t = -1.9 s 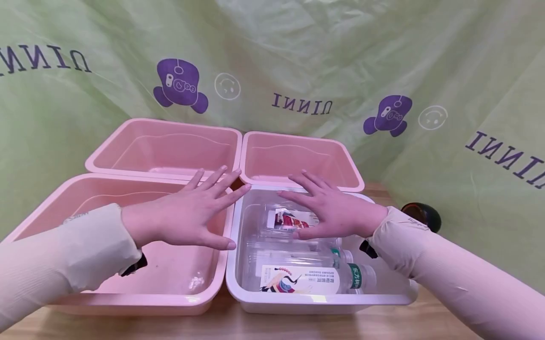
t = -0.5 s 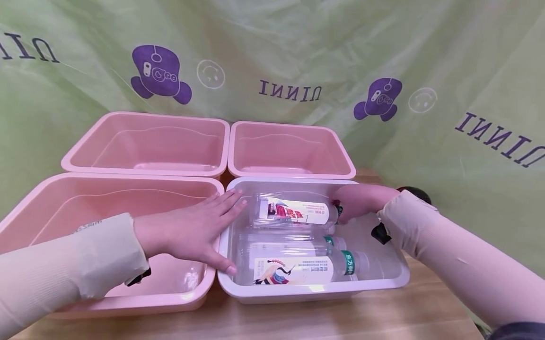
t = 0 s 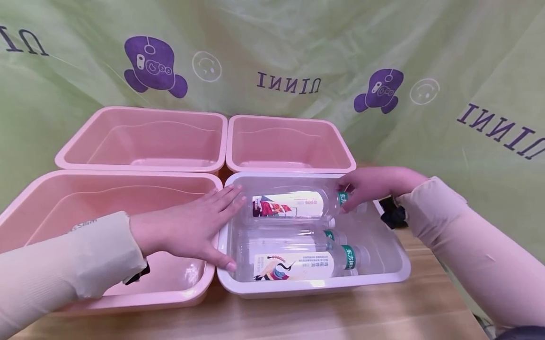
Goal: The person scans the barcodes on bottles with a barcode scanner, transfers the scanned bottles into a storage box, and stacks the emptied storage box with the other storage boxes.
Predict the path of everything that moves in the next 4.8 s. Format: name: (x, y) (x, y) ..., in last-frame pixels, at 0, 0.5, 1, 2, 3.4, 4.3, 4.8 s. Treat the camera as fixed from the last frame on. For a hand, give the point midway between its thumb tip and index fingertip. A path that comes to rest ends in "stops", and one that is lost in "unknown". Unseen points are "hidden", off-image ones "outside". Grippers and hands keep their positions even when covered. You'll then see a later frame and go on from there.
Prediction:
clear tea bottle with red ship label: (295, 206) (288, 184) (284, 182) (357, 128) (427, 133) (415, 170) (424, 127)
right hand: (341, 207) (327, 151) (315, 155) (402, 100) (478, 105) (438, 143) (463, 103)

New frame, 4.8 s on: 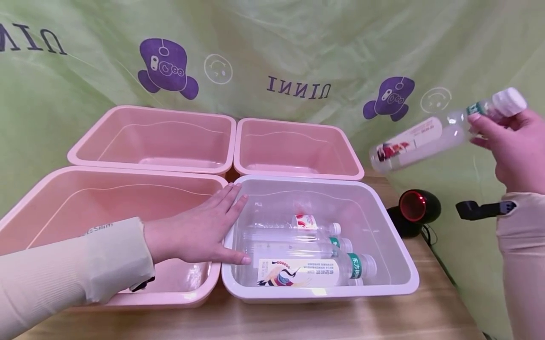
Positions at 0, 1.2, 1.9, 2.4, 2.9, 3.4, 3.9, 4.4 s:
clear tea bottle with red ship label: (437, 135) (303, 145) (286, 154) (284, 159) (291, 162) (288, 171) stops
right hand: (477, 112) (330, 125) (314, 139) (309, 147) (326, 142) (340, 140) (330, 192) (333, 247)

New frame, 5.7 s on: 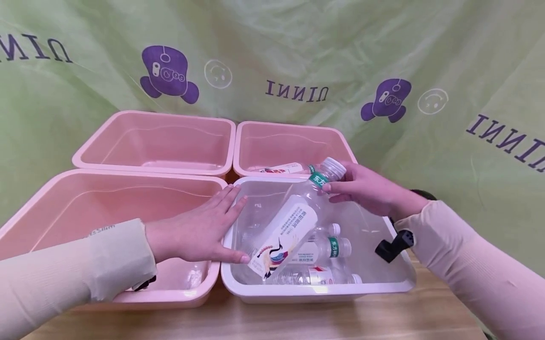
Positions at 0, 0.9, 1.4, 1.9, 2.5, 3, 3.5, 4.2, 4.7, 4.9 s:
clear tea bottle with crane label: (295, 221) (322, 176) (359, 145) (411, 132) (432, 150) (419, 167) (415, 171) (368, 124) (319, 143) (307, 148)
right hand: (322, 185) (356, 146) (399, 121) (455, 108) (470, 127) (446, 143) (436, 148) (401, 97) (346, 117) (334, 127)

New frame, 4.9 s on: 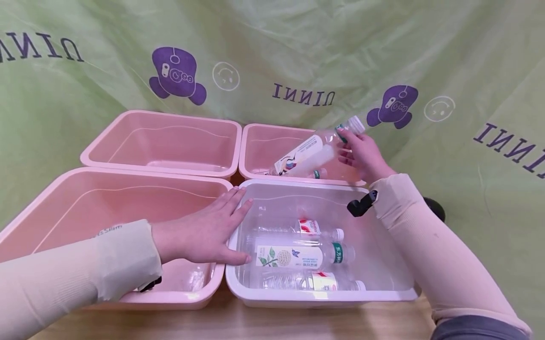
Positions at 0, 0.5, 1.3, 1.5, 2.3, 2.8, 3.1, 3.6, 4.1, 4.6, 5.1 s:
clear tea bottle with crane label: (314, 151) (295, 162) (301, 171) (299, 174) hidden hidden hidden hidden hidden hidden hidden
clear tea bottle with flower label: (301, 256) (301, 256) (301, 256) (301, 256) (301, 256) (301, 256) (301, 256) (300, 256) (299, 247) (285, 219) (283, 217)
right hand: (341, 130) (327, 146) (319, 160) (320, 162) (336, 163) (326, 196) (322, 231) (323, 248) (339, 237) (306, 189) (303, 190)

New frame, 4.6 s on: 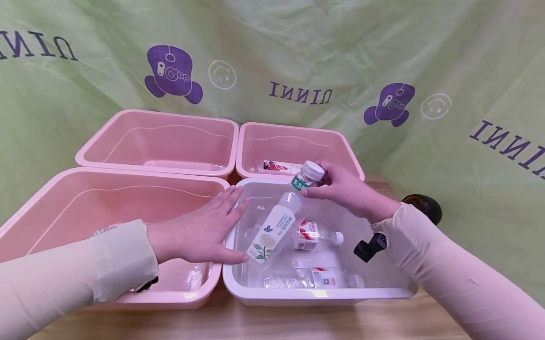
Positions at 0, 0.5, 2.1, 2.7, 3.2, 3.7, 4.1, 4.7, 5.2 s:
clear tea bottle with flower label: (282, 218) (280, 216) (380, 139) (417, 140) (432, 146) (426, 162) (420, 171) (424, 163) (400, 127)
right hand: (304, 187) (300, 188) (425, 117) (463, 117) (475, 122) (458, 136) (446, 145) (453, 138) (436, 105)

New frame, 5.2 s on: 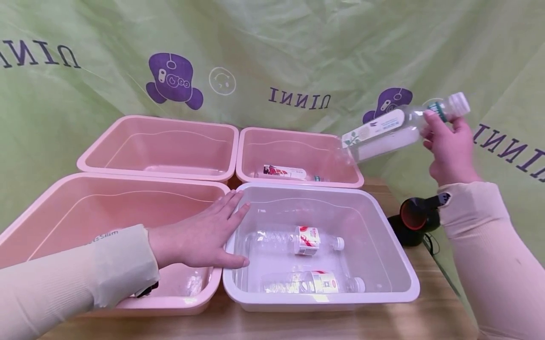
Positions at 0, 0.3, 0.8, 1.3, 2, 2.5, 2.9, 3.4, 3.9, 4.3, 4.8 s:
clear tea bottle with flower label: (398, 130) (356, 141) (317, 150) (298, 156) (290, 164) (288, 170) stops
ribbed water bottle with red and white label: (295, 241) (295, 241) (295, 241) (295, 241) (295, 241) (295, 241) (295, 241) (295, 241) (295, 241) (300, 245) (284, 238)
right hand: (433, 109) (385, 116) (343, 130) (329, 144) (330, 154) (334, 159) (333, 176) (317, 212) (318, 235) (329, 248) (307, 235)

